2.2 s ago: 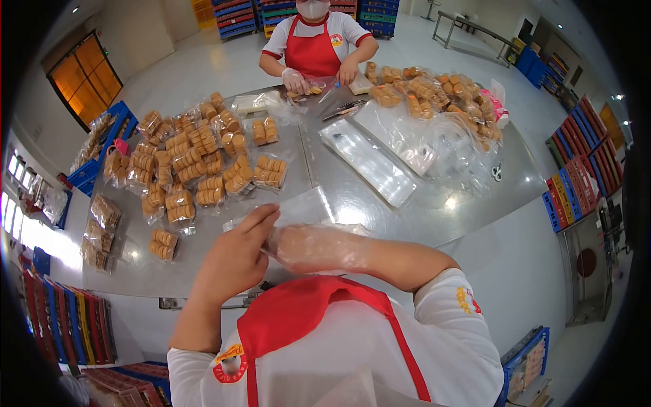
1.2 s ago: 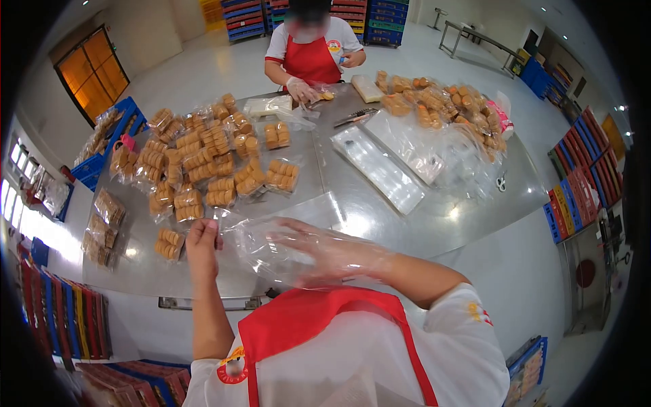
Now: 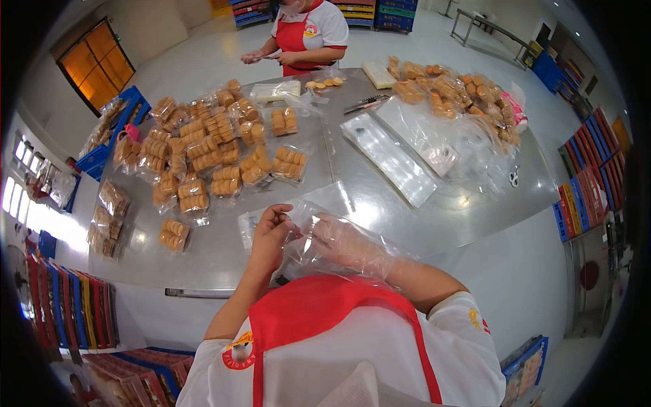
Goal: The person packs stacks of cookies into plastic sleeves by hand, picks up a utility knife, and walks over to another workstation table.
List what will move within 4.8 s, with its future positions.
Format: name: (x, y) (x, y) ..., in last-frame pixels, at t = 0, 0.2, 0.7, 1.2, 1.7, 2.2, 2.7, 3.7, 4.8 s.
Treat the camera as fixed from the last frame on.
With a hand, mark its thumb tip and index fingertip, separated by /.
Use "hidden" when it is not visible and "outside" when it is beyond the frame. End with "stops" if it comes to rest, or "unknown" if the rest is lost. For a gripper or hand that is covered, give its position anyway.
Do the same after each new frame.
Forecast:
long clear plastic sleeve: (341, 247) (339, 251) (340, 259) (330, 252) (367, 201) (363, 208) (365, 195) stops
clear packet of round cookies: (255, 166) (255, 166) (255, 166) (255, 166) (255, 166) (255, 166) (252, 162) (319, 266) (324, 276)
left hand: (288, 224)/(290, 209) (286, 224)/(288, 210) (284, 228)/(286, 214) (265, 222)/(269, 214) (275, 205)/(273, 194) (302, 239)/(294, 216) (263, 179)/(265, 160) (298, 241)/(305, 235) (306, 253)/(301, 260)
right hand: (308, 254)/(299, 218) (301, 258)/(293, 226) (309, 272)/(293, 240) (334, 283)/(322, 243) (371, 236)/(388, 198) (377, 249)/(369, 247) (395, 256)/(390, 256) (322, 244)/(322, 232) (330, 248)/(328, 249)

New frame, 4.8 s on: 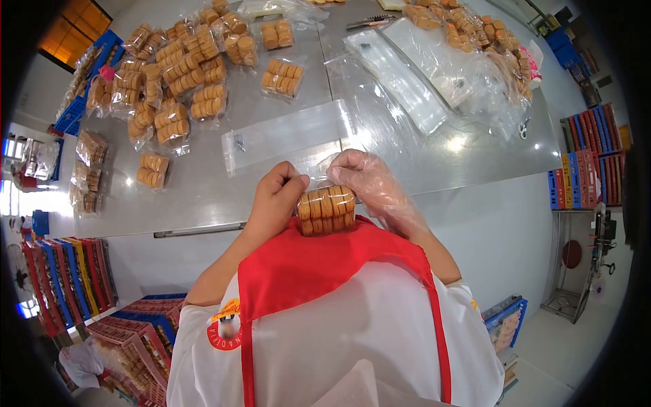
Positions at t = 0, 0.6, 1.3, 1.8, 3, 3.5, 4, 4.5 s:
long clear plastic sleeve: (368, 110) (368, 110) (368, 110) (397, 109) (414, 126) (379, 119) (366, 129) (354, 124)
clear packet of round cookies: (325, 208) (325, 210) (442, 184) (468, 193) (409, 76) (348, 85) (357, 91) (350, 87)
left hand: (303, 179)/(297, 188) (319, 203)/(311, 195) (413, 162)/(396, 153) (402, 143)/(408, 138) (408, 124)/(390, 68) (336, 86)/(366, 83) (371, 164)/(374, 167) (333, 155)/(335, 155)
right hand: (333, 172)/(330, 174) (344, 185)/(327, 190) (457, 189)/(448, 155) (479, 204)/(468, 172) (397, 89)/(419, 61) (352, 103)/(354, 61) (348, 100)/(341, 81) (370, 135)/(355, 108)

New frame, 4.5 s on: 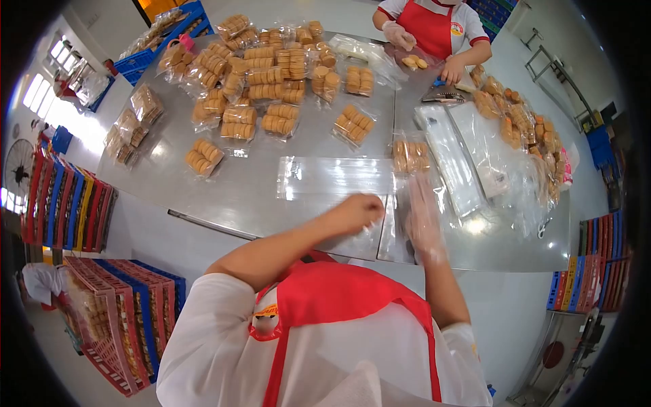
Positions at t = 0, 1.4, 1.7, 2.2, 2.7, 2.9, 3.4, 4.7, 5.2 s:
long clear plastic sleeve: (409, 193) (414, 186) (414, 186) (414, 186) (414, 186) (414, 186) (414, 186) (414, 186) (423, 187)
clear packet of round cookies: (280, 120) (348, 248) (349, 252) (356, 258) (359, 258) (358, 260) (350, 258) (465, 258) (481, 280)
left hand: (381, 213)/(381, 213) (344, 224)/(348, 226) (347, 223)/(348, 226) (349, 236)/(356, 232) (351, 241)/(355, 237) (347, 244)/(356, 239) (333, 253)/(345, 240) (398, 232)/(406, 226) (426, 233)/(435, 224)
right hand: (416, 206)/(412, 179) (368, 224)/(366, 227) (372, 225)/(372, 228) (371, 238)/(366, 236) (368, 245)/(367, 241) (374, 245)/(364, 236) (366, 250)/(354, 238) (468, 268)/(450, 229) (464, 287)/(470, 262)

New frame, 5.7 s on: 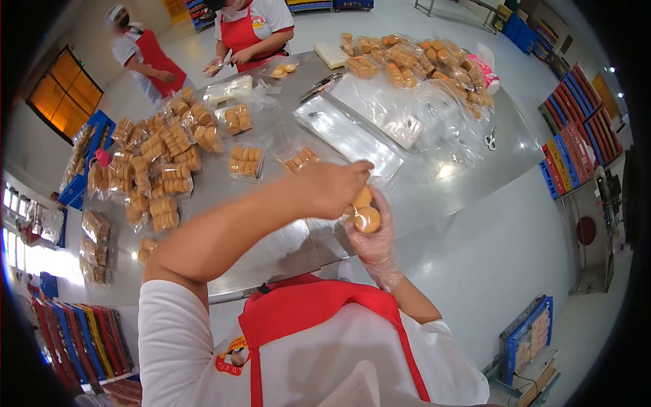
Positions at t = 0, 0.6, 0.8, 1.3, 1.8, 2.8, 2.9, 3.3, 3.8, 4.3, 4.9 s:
long clear plastic sleeve: (325, 181) (337, 206) (330, 199) (326, 194) (324, 191) (318, 184) stops
clear packet of round cookies: (363, 209) (324, 193) (319, 182) (308, 148) stops
clear packet of round cookies: (164, 214) (164, 214) (164, 214) (164, 214) (164, 214) (165, 209) (173, 209) (276, 263) (272, 267) (268, 272) (271, 280)
left hand: (341, 196)/(359, 178) (372, 272)/(390, 233) (371, 257)/(395, 224) (350, 225)/(353, 205) (369, 252)/(379, 215) (176, 220)/(148, 207) (182, 221)/(153, 204) (239, 223)/(259, 227) (251, 246)/(255, 246) (244, 251)/(247, 253) (247, 269)/(254, 263)
right hand: (347, 221)/(370, 188) (321, 197)/(329, 185) (329, 182)/(327, 181) (332, 197)/(330, 193) (325, 171)/(319, 177) (395, 224)/(395, 224) (378, 235)/(385, 226) (262, 255)/(264, 224) (269, 235)/(269, 241) (261, 240)/(272, 252) (269, 252)/(265, 259)

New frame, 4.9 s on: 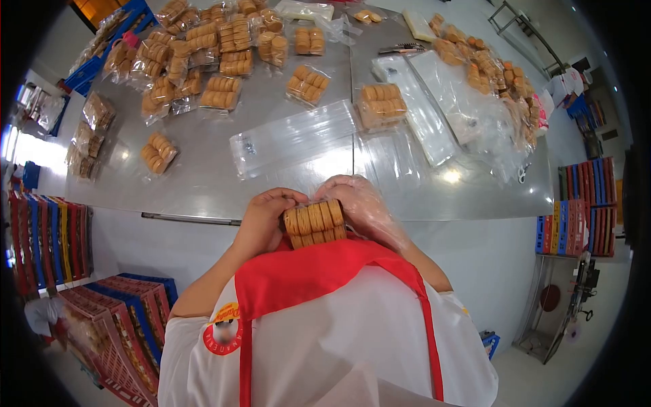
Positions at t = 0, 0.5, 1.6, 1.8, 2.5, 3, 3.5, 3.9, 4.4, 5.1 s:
long clear plastic sleeve: (387, 134) (387, 134) (398, 143) (418, 142) (419, 163) (413, 138) (381, 140) stops
clear packet of round cookies: (314, 223) (318, 222) (455, 234) (478, 207) (426, 166) (415, 140) (386, 132) (379, 141) stops
clear packet of round cookies: (158, 153) (158, 153) (158, 153) (158, 153) (158, 153) (158, 153) (158, 153) (158, 153) (165, 148) (310, 150)
left hand: (290, 202)/(301, 198) (315, 237)/(304, 202) (408, 185)/(422, 173) (424, 166)/(445, 161) (438, 211)/(456, 195) (421, 212)/(452, 192) (367, 214)/(372, 171) (328, 206)/(336, 182) (183, 150)/(164, 133) (272, 156)/(306, 124)
right hand: (329, 192)/(319, 198) (336, 194)/(320, 203) (461, 245)/(462, 212) (474, 222)/(486, 186) (433, 167)/(424, 165) (431, 137)/(426, 125) (376, 141)/(379, 117) (374, 185)/(374, 173) (366, 192)/(367, 195) (350, 171)/(345, 164)

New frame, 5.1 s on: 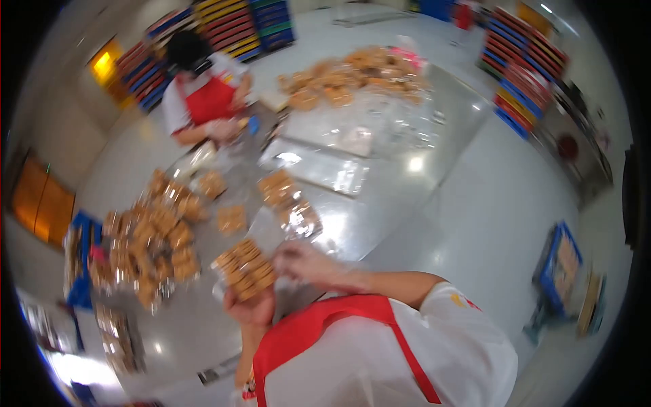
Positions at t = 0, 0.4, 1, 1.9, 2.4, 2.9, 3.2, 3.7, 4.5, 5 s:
clear packet of round cookies: (245, 270) (282, 287) (281, 301) (313, 299) (309, 303) (302, 304) (298, 308) (289, 309) (305, 291) (335, 272)
left hand: (225, 290)/(233, 256) (285, 303)/(269, 263) (264, 283)/(266, 287) (286, 296)/(296, 286) (284, 299)/(292, 290) (288, 309)/(290, 295) (280, 308)/(282, 299) (285, 292)/(290, 285) (297, 282)/(299, 283) (321, 258)/(320, 245)
right hand: (274, 265)/(273, 261) (269, 271)/(273, 262) (268, 277)/(269, 279) (311, 279)/(307, 282) (306, 284)/(300, 283) (303, 287)/(296, 290) (299, 291)/(291, 292) (301, 310)/(280, 284) (305, 309)/(298, 284) (336, 262)/(325, 258)

